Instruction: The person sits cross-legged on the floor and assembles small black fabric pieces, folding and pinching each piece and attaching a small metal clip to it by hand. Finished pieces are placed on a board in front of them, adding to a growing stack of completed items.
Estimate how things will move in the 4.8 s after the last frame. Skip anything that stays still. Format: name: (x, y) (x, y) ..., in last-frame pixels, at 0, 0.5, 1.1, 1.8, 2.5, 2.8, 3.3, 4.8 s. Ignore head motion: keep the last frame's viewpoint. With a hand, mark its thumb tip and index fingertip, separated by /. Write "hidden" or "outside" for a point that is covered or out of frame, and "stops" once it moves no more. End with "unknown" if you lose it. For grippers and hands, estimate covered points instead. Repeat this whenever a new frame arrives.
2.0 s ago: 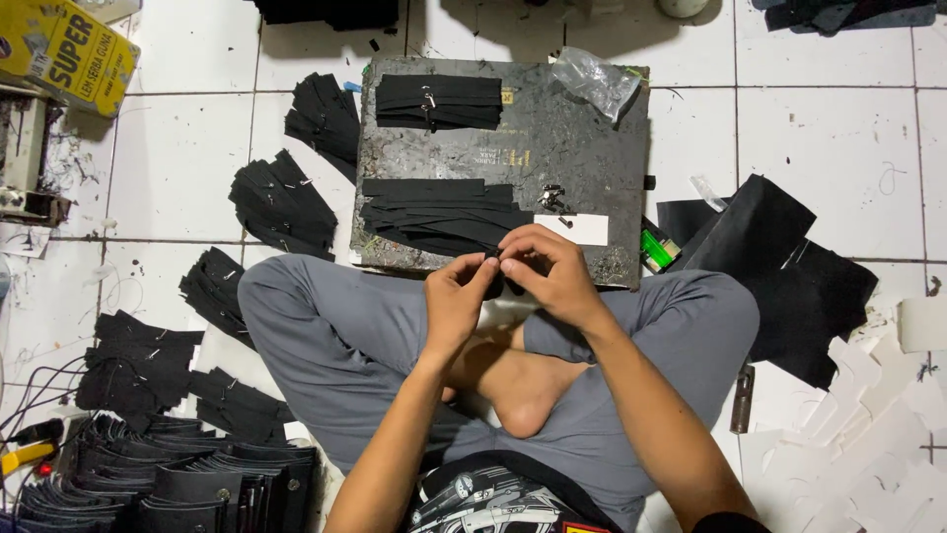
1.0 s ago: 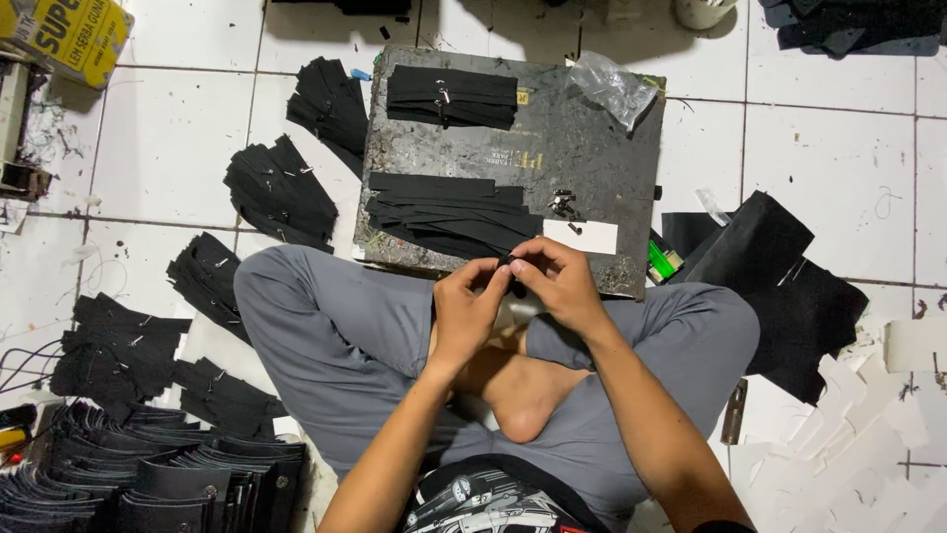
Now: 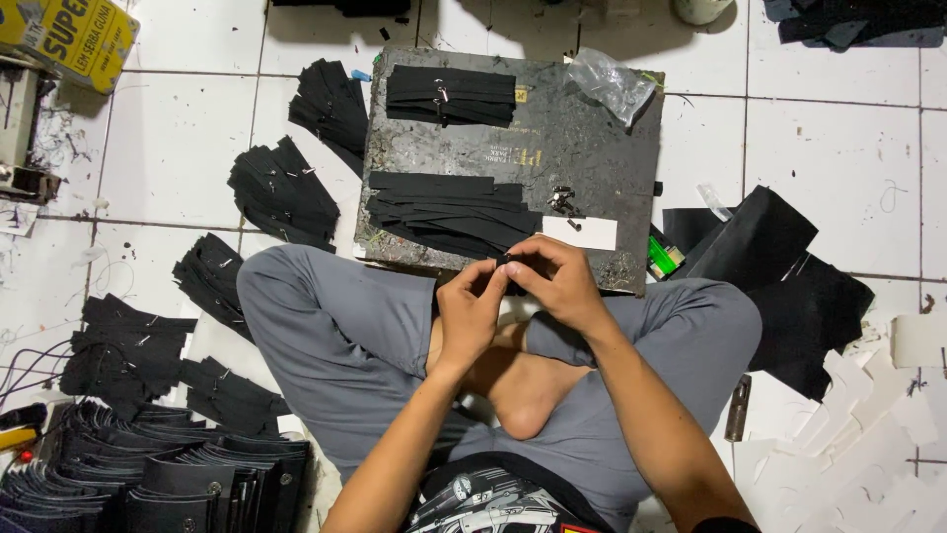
black fabric zipper strip: (507, 278) (508, 279) (506, 279) (506, 280) (505, 271) (503, 268) (499, 270) (489, 266)
left hand: (505, 271)/(507, 269) (507, 270)/(508, 269) (509, 272)/(513, 270) (506, 272)/(510, 271) (502, 271)/(503, 268) (490, 266)/(492, 265) (489, 263)/(491, 255) (480, 262)/(483, 263)
right hand: (510, 267)/(510, 258) (511, 263)/(511, 257) (508, 262)/(507, 257) (509, 262)/(510, 259) (508, 277)/(511, 272) (507, 274)/(507, 267) (503, 284)/(506, 278) (498, 282)/(496, 285)

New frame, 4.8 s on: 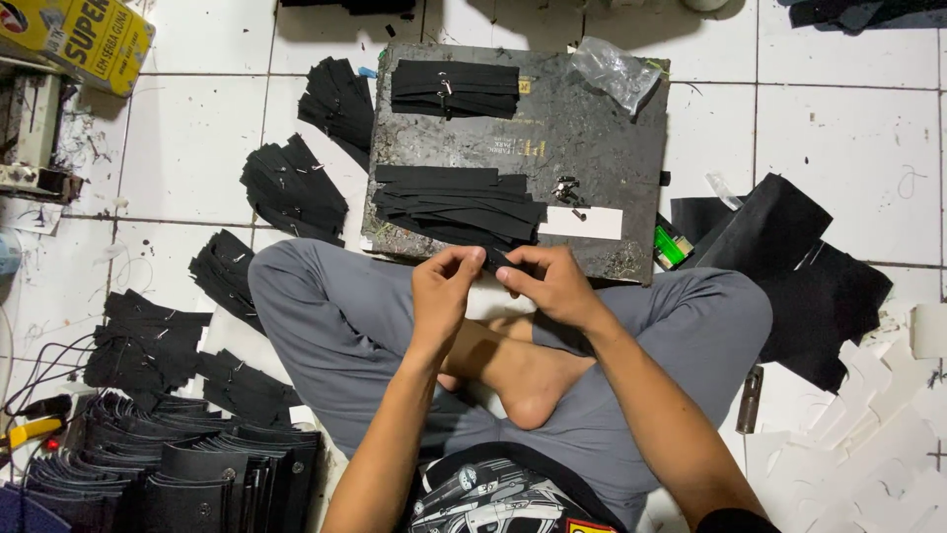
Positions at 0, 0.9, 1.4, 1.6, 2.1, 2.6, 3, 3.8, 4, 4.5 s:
black fabric zipper strip: (493, 259) (485, 255) (488, 258) (488, 257) (492, 249) (496, 252) (475, 242) (448, 120) (448, 121) (457, 124)
left hand: (483, 255)/(487, 256) (458, 241)/(461, 243) (470, 251)/(474, 263) (466, 252)/(472, 264) (489, 251)/(488, 256) (477, 253)/(478, 269) (437, 239)/(437, 263) (406, 138)/(404, 144) (409, 126)/(410, 133) (413, 124)/(410, 125)
right hand: (502, 275)/(500, 278) (508, 269)/(499, 269) (505, 271)/(501, 270) (503, 271)/(501, 271) (507, 266)/(500, 263) (508, 264)/(504, 263) (515, 257)/(515, 260) (532, 141)/(534, 148) (535, 122)/(534, 129) (539, 126)/(540, 133)

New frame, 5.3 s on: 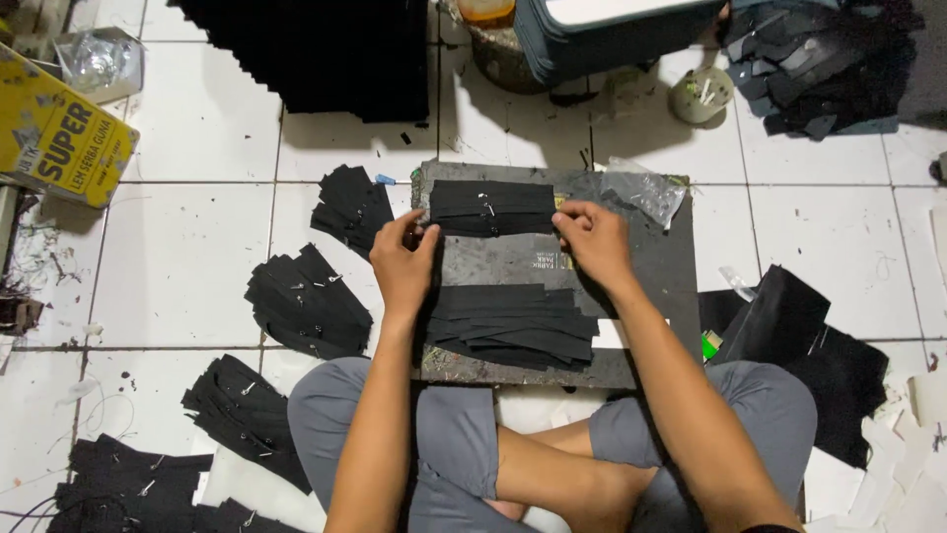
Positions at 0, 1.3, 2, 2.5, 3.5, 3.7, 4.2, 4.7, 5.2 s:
black fabric zipper strip: hidden hidden hidden (511, 305) (554, 361) (571, 360) (588, 375) (594, 388) (580, 391)
left hand: (437, 231)/(423, 216) (427, 230)/(408, 200) (419, 224)/(413, 213) (449, 279)/(448, 300) (533, 323)/(532, 319) (563, 359)/(561, 347) (581, 387)/(583, 379) (585, 371)/(586, 367) (558, 363)/(562, 359)
right hand: (558, 220)/(562, 213) (500, 235)/(489, 177) (573, 265)/(576, 237) (568, 308)/(564, 303) (583, 401)/(560, 378) (591, 365)/(575, 347) (592, 355)/(592, 325) (593, 365)/(588, 349) (583, 367)/(578, 367)

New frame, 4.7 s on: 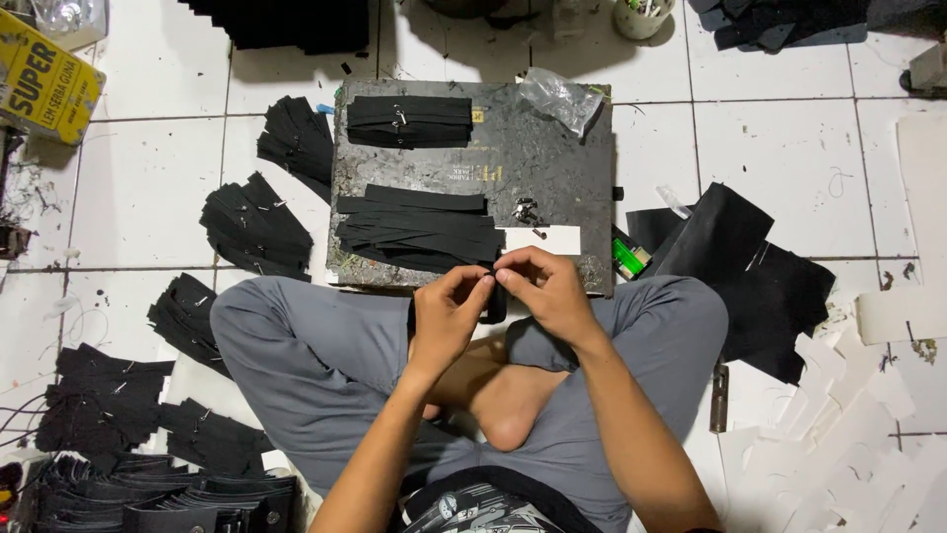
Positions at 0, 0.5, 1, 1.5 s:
right hand: (501, 278)/(498, 265) (484, 276)/(479, 276) (489, 269)/(487, 269) (547, 240)/(549, 227)

